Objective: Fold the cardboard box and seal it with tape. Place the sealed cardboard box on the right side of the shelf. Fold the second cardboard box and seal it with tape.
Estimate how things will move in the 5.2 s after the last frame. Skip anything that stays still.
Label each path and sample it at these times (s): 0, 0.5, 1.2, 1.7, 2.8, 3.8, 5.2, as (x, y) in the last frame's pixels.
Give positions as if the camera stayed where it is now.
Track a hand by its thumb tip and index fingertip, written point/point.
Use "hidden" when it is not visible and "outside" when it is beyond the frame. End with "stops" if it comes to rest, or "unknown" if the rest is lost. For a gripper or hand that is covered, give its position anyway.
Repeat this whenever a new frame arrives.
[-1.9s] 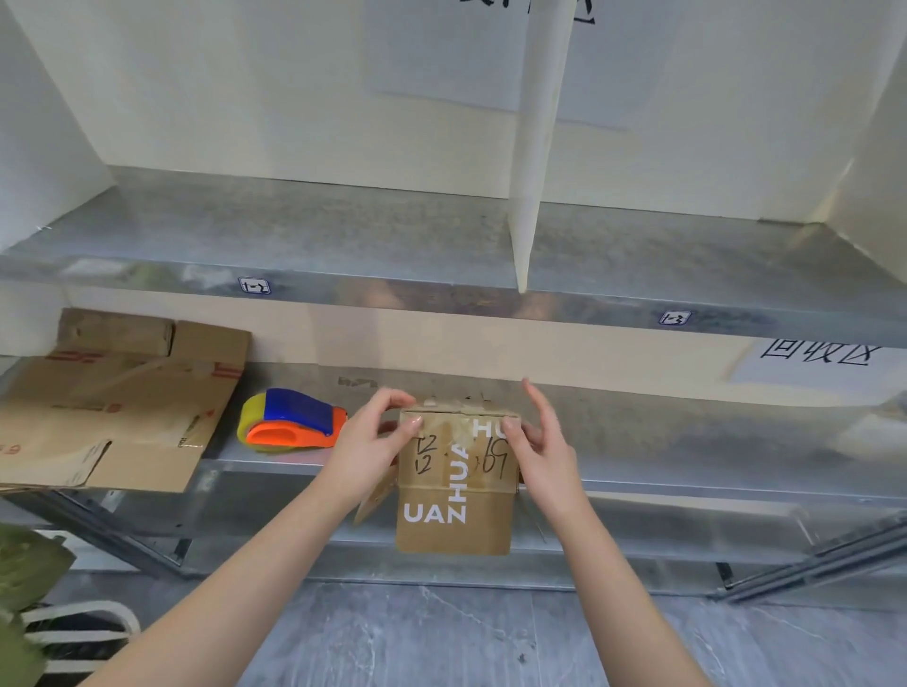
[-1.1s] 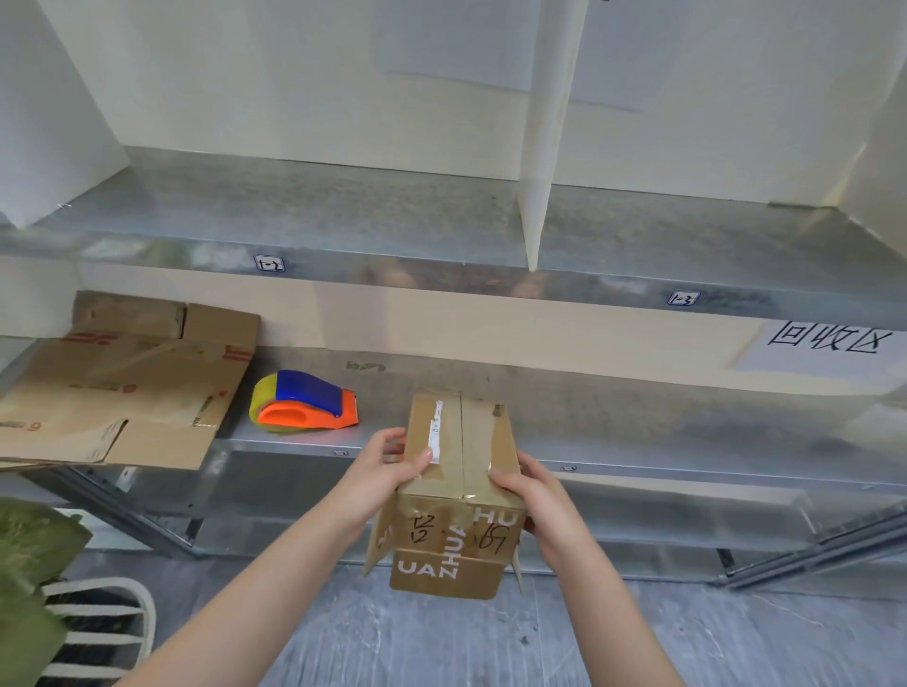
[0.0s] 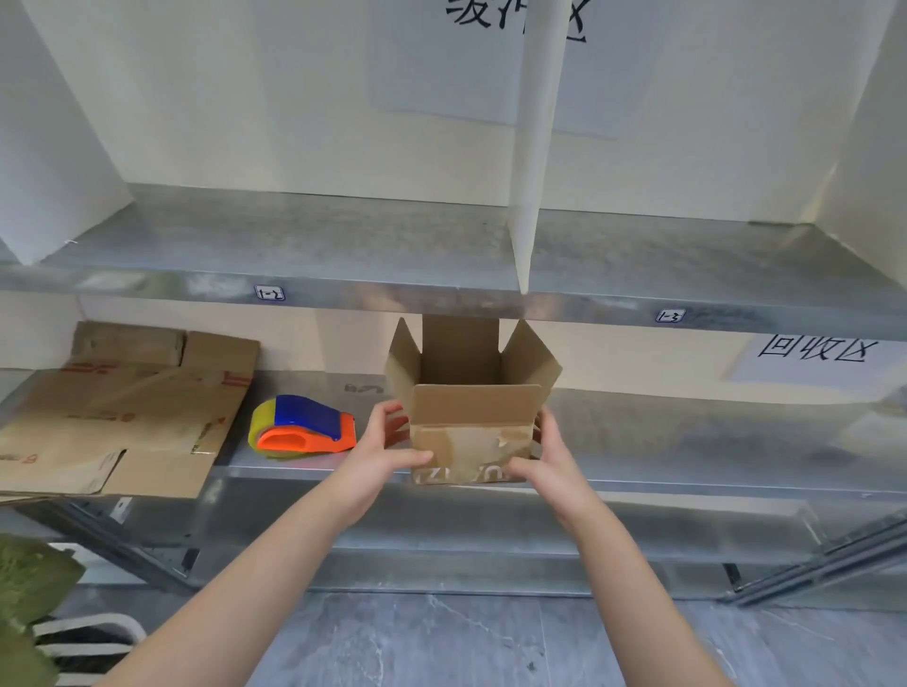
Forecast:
cardboard box with white lettering: (471, 411) (445, 440) (469, 436) (670, 452) outside outside (904, 430)
left hand: (439, 455)/(410, 404) (419, 509)/(402, 457) (406, 477)/(401, 420) (559, 494)/(558, 433) outside outside/(896, 457) (496, 511)/(490, 456)
right hand: (501, 466)/(520, 401) (478, 499)/(498, 449) (471, 502)/(491, 482) (690, 537)/(706, 517) outside outside (548, 512)/(544, 463)

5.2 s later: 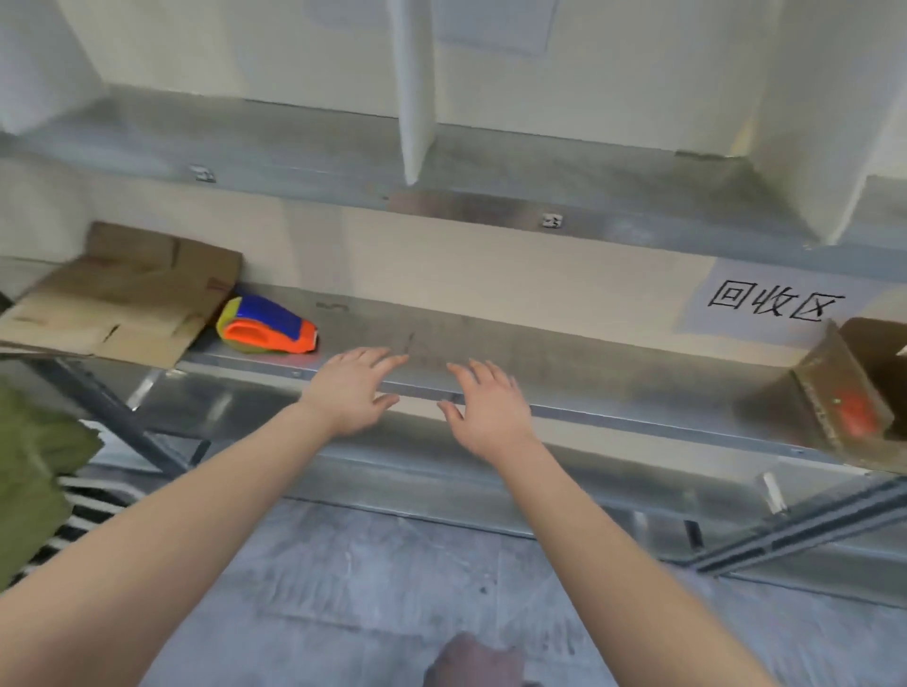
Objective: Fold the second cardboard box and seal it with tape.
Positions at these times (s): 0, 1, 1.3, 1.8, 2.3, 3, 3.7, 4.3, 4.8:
cardboard box with red stripes: (128, 295) (128, 295) (115, 294) (116, 293) (121, 283) (361, 344) (463, 343) (469, 318) (456, 319)
left hand: (400, 392)/(405, 349) (28, 305)/(37, 280) (47, 299)/(55, 274) (46, 304)/(60, 272) (46, 298)/(60, 262) (287, 365)/(290, 319) (391, 365)/(376, 321) (409, 317)/(380, 297) (405, 301)/(379, 275)
right hand: (442, 397)/(452, 361) (130, 313)/(142, 288) (163, 323)/(196, 303) (155, 321)/(199, 295) (162, 309)/(202, 275) (409, 392)/(448, 354) (514, 387)/(562, 346) (528, 355)/(557, 329) (515, 334)/(542, 314)

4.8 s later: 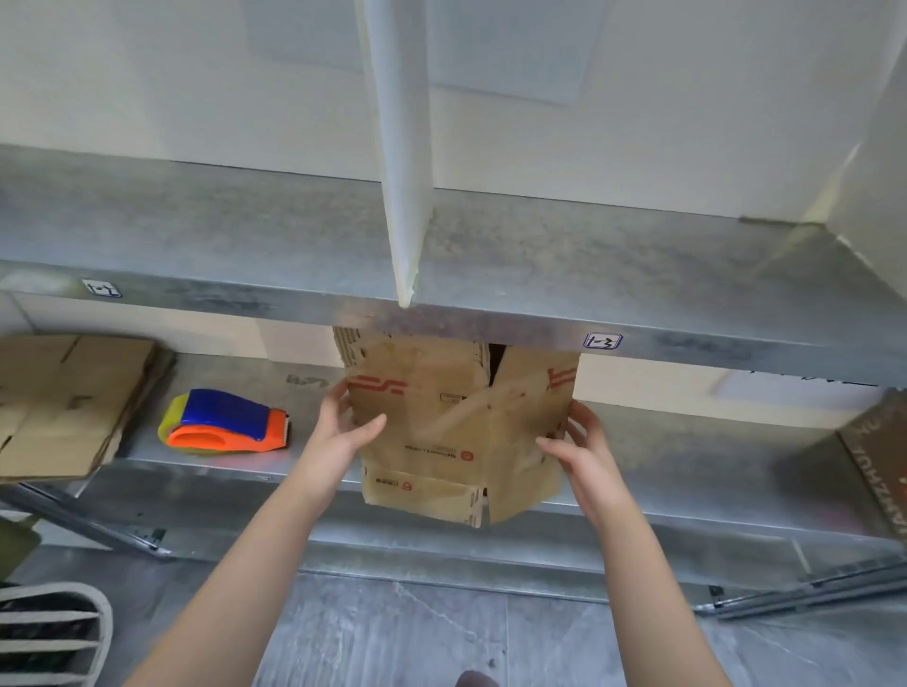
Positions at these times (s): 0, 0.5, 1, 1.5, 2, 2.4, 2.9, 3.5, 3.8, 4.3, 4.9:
cardboard box with red stripes: (456, 422) (453, 421) (468, 429) (476, 446) (481, 452) (487, 448) (485, 437) (485, 437) (473, 435) (470, 436) (481, 437)
left hand: (390, 413)/(355, 371) (399, 428)/(376, 378) (417, 422)/(390, 377) (409, 405)/(399, 351) (422, 434)/(412, 387) (434, 418)/(442, 411) (435, 390)/(431, 335) (393, 445)/(423, 382) (426, 415)/(403, 354) (409, 392)/(405, 398) (440, 447)/(440, 403)
right hand: (533, 444)/(560, 402) (485, 455)/(533, 392) (512, 437)/(562, 389) (559, 409)/(572, 383) (571, 445)/(576, 399) (571, 429)/(579, 396) (563, 450)/(563, 399) (571, 452)/(575, 392) (551, 469)/(567, 388) (535, 392)/(539, 398) (555, 368)/(553, 347)

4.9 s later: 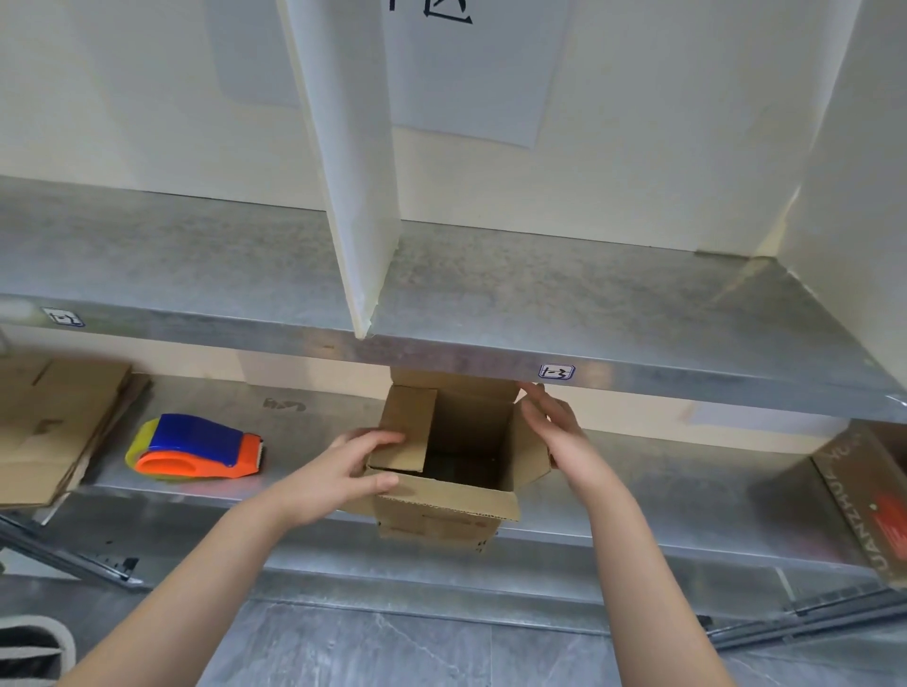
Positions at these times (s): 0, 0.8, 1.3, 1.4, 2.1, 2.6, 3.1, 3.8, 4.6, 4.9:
blue and orange tape dispenser: (194, 448) (194, 448) (194, 448) (194, 448) (194, 448) (194, 448) (194, 448) (194, 448) (180, 460) (173, 446)
left hand: (401, 476)/(407, 431) (404, 440)/(410, 381) (398, 446)/(397, 407) (402, 445)/(380, 387) (406, 462)/(405, 408) (397, 458)/(394, 403) (259, 486)/(268, 430) (168, 459)/(193, 409) (153, 475)/(190, 431) (135, 462)/(172, 419)
right hand: (521, 397)/(520, 375) (481, 498)/(494, 439) (484, 464)/(524, 411) (487, 468)/(530, 404) (479, 453)/(484, 417) (488, 448)/(497, 410) (287, 484)/(285, 434) (254, 480)/(279, 444) (256, 480)/(280, 467) (259, 474)/(280, 462)

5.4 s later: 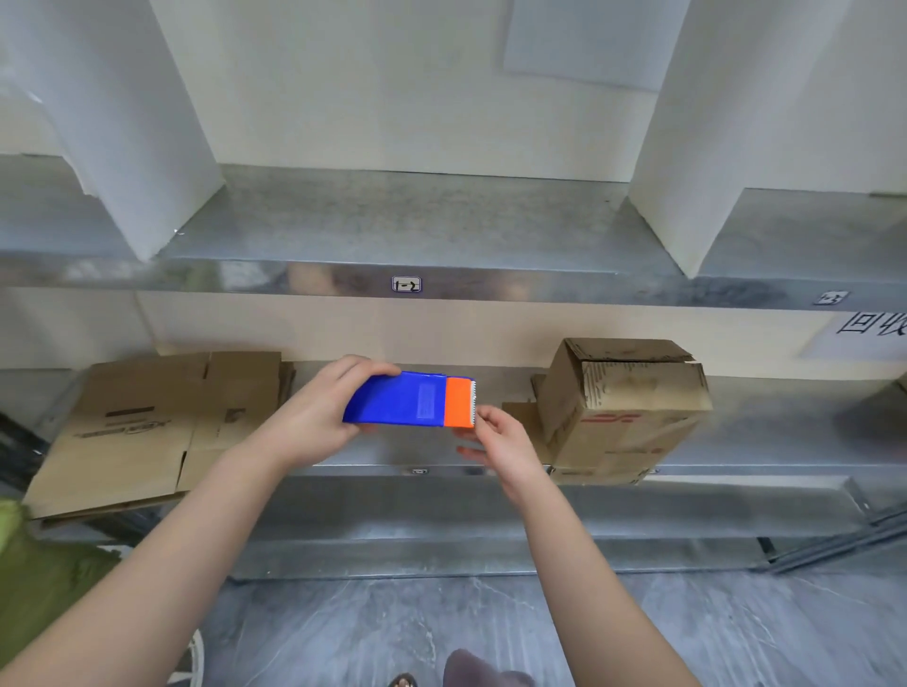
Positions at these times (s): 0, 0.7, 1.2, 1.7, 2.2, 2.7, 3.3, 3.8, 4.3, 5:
cardboard box with red stripes: (618, 409) (618, 409) (618, 409) (618, 409) (618, 409) (618, 409) (554, 404) stops
blue and orange tape dispenser: (404, 401) (530, 362) (549, 354) (497, 348) (476, 352) (484, 350) (489, 348) (457, 351) (433, 366) (441, 400)
left hand: (372, 422)/(397, 370) (497, 388)/(509, 332) (507, 380)/(539, 324) (459, 372)/(484, 322) (441, 374)/(464, 325) (444, 378)/(477, 321) (446, 375)/(482, 324) (412, 382)/(446, 320) (396, 386)/(427, 343) (419, 414)/(427, 371)
right hand: (469, 416)/(458, 419) (658, 373)/(661, 383) (695, 367)/(702, 374) (650, 367)/(650, 372) (634, 375)/(632, 384) (616, 390)/(631, 381) (590, 396)/(601, 347) (591, 398)/(597, 348) (596, 392)/(595, 348) (595, 389)/(594, 346)

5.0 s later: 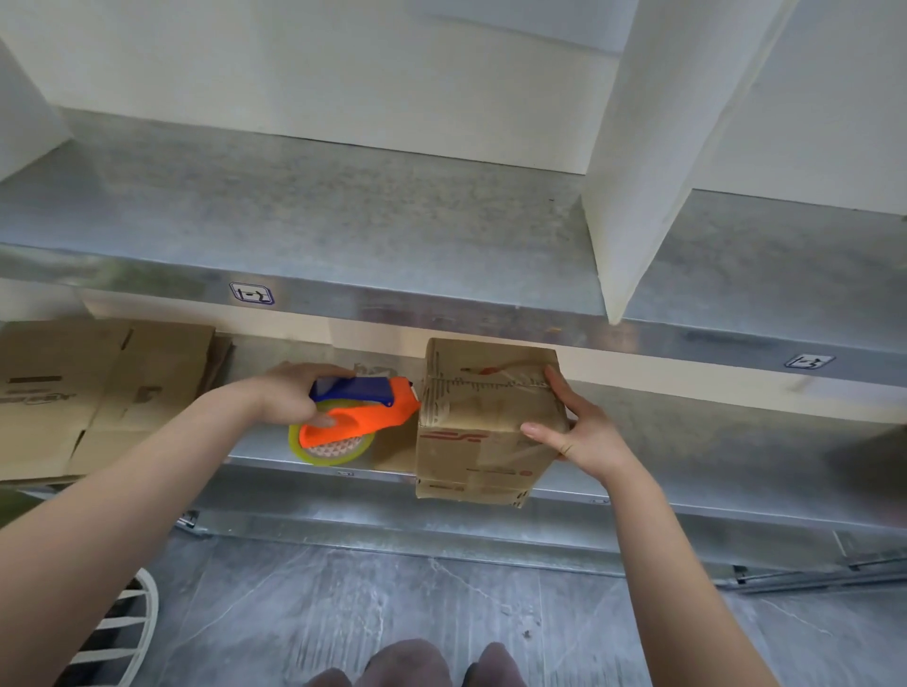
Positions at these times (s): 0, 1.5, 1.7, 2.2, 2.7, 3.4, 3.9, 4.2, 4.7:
cardboard box with red stripes: (486, 421) (493, 439) (484, 452) (472, 423) (468, 414) stops
blue and orange tape dispenser: (349, 414) (309, 433) (309, 433) (309, 433) (309, 433) (309, 433) (291, 409) (283, 407) (233, 406)
left hand: (333, 421)/(355, 371) (440, 441)/(457, 357) (444, 469)/(447, 376) (434, 470)/(437, 410) (442, 436)/(435, 381) (298, 442)/(292, 389) (302, 446)/(316, 393) (300, 425)/(322, 387) (248, 410)/(286, 372)
right hand: (520, 425)/(543, 365) (530, 451)/(587, 400) (535, 463)/(570, 449) (469, 481)/(526, 388) (499, 439)/(508, 397) (326, 447)/(328, 399) (350, 440)/(371, 399) (357, 440)/(380, 408) (370, 415)/(368, 414)

